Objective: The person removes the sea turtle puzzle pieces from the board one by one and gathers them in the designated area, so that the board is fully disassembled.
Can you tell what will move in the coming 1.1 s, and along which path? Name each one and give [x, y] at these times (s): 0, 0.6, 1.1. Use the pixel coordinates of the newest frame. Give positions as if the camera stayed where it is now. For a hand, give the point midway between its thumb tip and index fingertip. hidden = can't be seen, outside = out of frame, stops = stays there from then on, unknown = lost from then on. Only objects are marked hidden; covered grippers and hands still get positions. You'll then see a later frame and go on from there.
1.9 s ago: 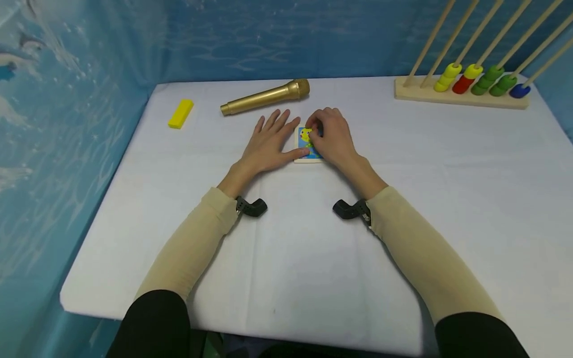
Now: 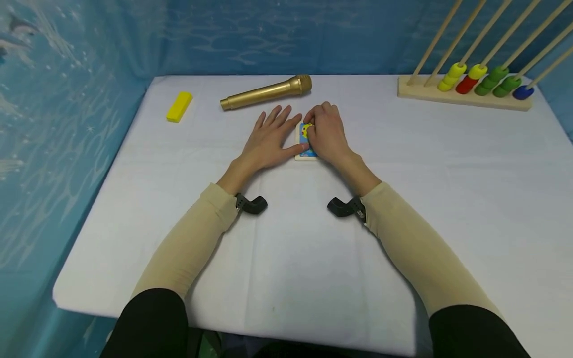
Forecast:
blue and yellow corner puzzle piece with turtle face: [306, 129] [307, 125] [315, 118]
right hand: [319, 124] [316, 122] [325, 112]

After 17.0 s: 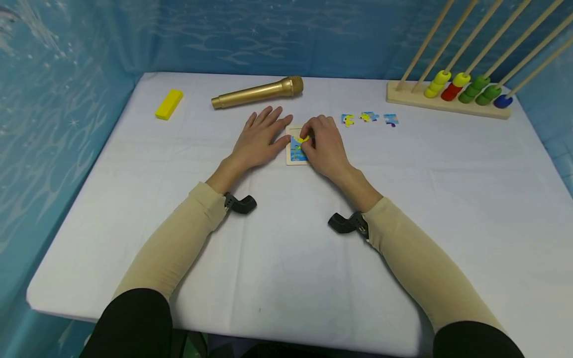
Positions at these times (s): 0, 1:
blue and yellow edge puzzle piece with turtle chin: [299, 141] [308, 129]
right hand: [315, 138] [324, 126]

